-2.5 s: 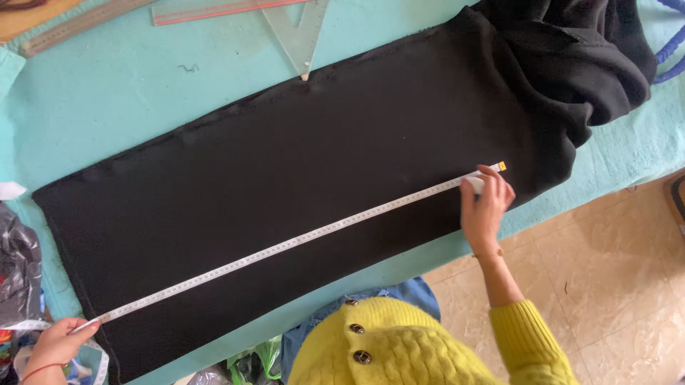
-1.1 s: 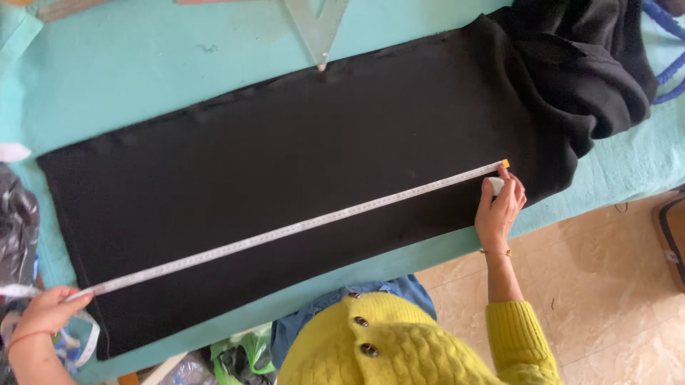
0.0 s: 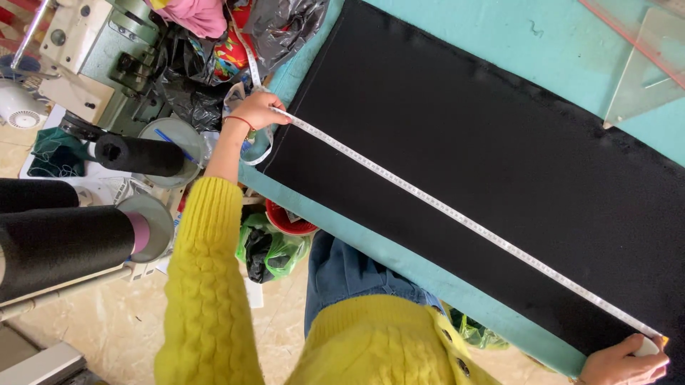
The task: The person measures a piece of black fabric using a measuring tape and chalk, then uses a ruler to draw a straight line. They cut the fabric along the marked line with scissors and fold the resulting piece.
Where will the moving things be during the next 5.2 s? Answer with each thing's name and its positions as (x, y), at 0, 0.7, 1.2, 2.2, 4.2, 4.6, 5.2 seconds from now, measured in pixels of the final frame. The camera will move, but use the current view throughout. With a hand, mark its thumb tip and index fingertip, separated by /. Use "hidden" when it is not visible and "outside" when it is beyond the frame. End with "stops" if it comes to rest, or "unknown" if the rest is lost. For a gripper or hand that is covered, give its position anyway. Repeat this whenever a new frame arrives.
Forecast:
white measuring tape: (444, 211) (448, 210) (449, 212) (453, 214) (449, 218) (462, 225) (445, 209)
white tailor's chalk: (646, 348) (647, 347) (652, 350) (655, 348) hidden hidden (678, 342)
left hand: (291, 121)/(282, 115) (291, 119)/(286, 116) (289, 122)/(288, 116) (288, 121)/(286, 115) (291, 131)/(288, 121) (298, 121)/(296, 109) (630, 343)/(666, 339)

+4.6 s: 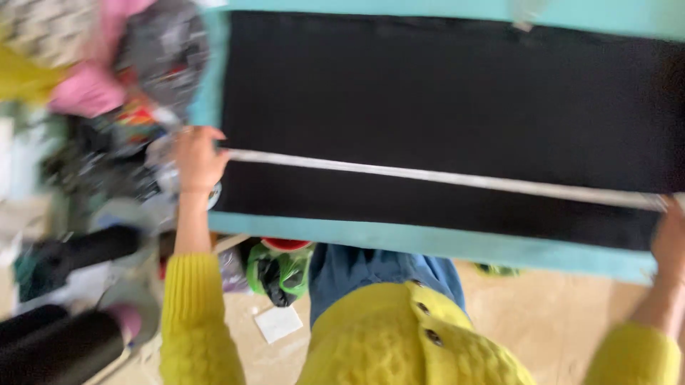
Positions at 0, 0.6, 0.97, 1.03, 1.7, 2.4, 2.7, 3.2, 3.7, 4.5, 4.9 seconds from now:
white measuring tape: (428, 175) (402, 169) (442, 170) (442, 170) (449, 171) (424, 171) (402, 171) (345, 165) (325, 162) (404, 58) (403, 57)
white tailor's chalk: hidden (674, 196) outside outside outside (684, 224) (663, 220) (589, 161) (534, 112) outside (679, 78)
left hand: (232, 148)/(224, 138) (628, 217)/(658, 199) (643, 226)/(658, 198) (643, 228)/(654, 198) (640, 227)/(674, 197) (610, 203)/(625, 183) (629, 203)/(617, 195) (552, 166)/(551, 166) (478, 128)/(478, 127) (230, 42)/(226, 52) (222, 39)/(220, 52)

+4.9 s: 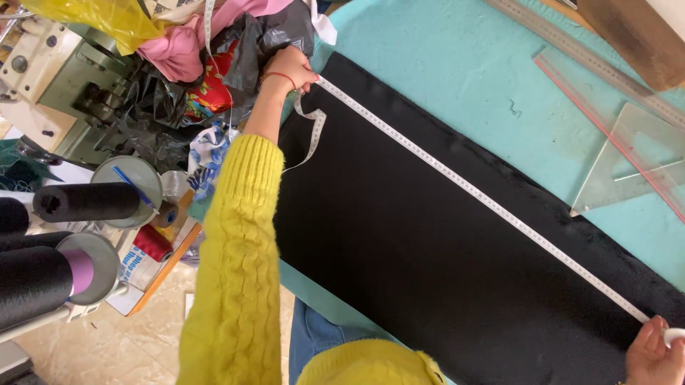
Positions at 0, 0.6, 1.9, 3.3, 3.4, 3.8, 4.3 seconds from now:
white measuring tape: (460, 182) (459, 180) (470, 185) (477, 194) (475, 194) (474, 190) (456, 177)
white tailor's chalk: (673, 337) (680, 340) outside (668, 345) (669, 342) (672, 330) (682, 328)
left hand: (318, 78)/(311, 89) (317, 73)/(314, 79) (324, 78)/(309, 81) (323, 82)/(314, 80) (322, 83)/(317, 80) (312, 76)/(309, 72) (522, 267)/(543, 255)
right hand: (684, 336)/(671, 327) outside/(678, 328) outside/(683, 325) (659, 350)/(662, 346) (654, 328)/(656, 324) (673, 329)/(670, 328) outside

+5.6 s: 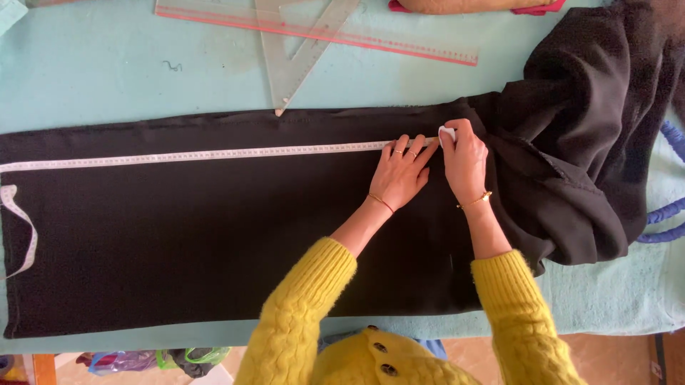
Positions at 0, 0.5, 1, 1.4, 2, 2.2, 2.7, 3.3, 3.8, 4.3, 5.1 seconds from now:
white measuring tape: (209, 155) (209, 157) (204, 158) (162, 156) (150, 151) stops
white tailor's chalk: (446, 134) (461, 89) (418, 64) (424, 94) (461, 370) (450, 379) (456, 371) (475, 303) (459, 153) (466, 231) (478, 362)
clear ruler with red edge: (316, 33) (316, 33) (300, 35) (307, 54) (431, 224) (428, 234) (432, 228) (432, 252) (434, 251) (431, 249) (456, 208)
left hand: (428, 170)/(436, 143) (428, 170)/(438, 143) (399, 158)/(389, 146) (292, 193)/(287, 185) (413, 220)/(411, 183) (434, 218)/(435, 179) (443, 223)/(441, 178) (442, 224)/(440, 175) (442, 223)/(438, 174) (433, 234)/(436, 173) (414, 244)/(405, 202)
right hand: (444, 134)/(449, 128) (455, 89)/(465, 88) (411, 66)/(424, 61) (423, 96)/(433, 98) (459, 369)/(457, 371) (446, 374)/(443, 380) (455, 368)/(452, 370) (471, 301)/(481, 301) (452, 154)/(461, 142) (450, 218)/(453, 212) (475, 362)/(467, 363)

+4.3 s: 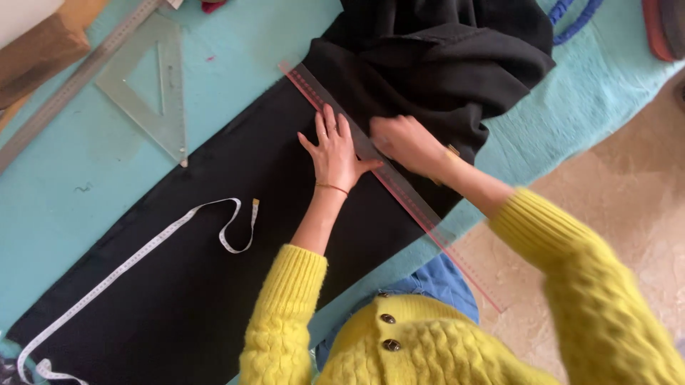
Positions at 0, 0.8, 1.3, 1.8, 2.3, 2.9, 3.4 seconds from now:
white measuring tape: (128, 262) (128, 262) (128, 262) (128, 262) (119, 269) (128, 266) (184, 220)
white tailor's chalk: (395, 145) (481, 246) (389, 189) (317, 238) (262, 242) (288, 129) (314, 82)
clear ruler with red edge: (391, 179) (381, 128) (281, 124) (275, 301) (285, 305) stops
left hand: (378, 166)/(341, 115) (360, 187)/(324, 159) (338, 219)/(310, 198) (284, 314)/(283, 304) (246, 235)/(242, 231) (195, 224)/(202, 221) (132, 248)/(125, 251)
right hand: (379, 143)/(378, 137) (477, 247)/(474, 252) (391, 190)/(397, 187) (314, 242)/(322, 235) (262, 241)/(264, 244) (288, 130)/(284, 134) (311, 77)/(309, 83)

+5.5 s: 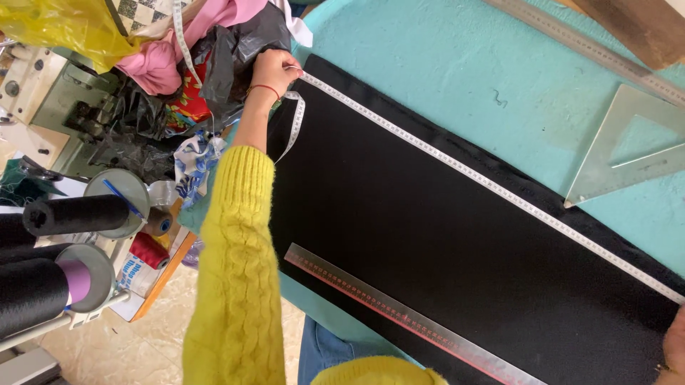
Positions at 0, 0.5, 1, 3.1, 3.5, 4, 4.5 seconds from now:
white measuring tape: (466, 171) (470, 171) (468, 172) (480, 174) (473, 164) (519, 195) (535, 205)
left hand: (301, 72)/(302, 72) (304, 71)/(304, 70) (306, 70)/(304, 66) (311, 71)/(313, 58) (596, 279)/(628, 267) outside (675, 323)/outside

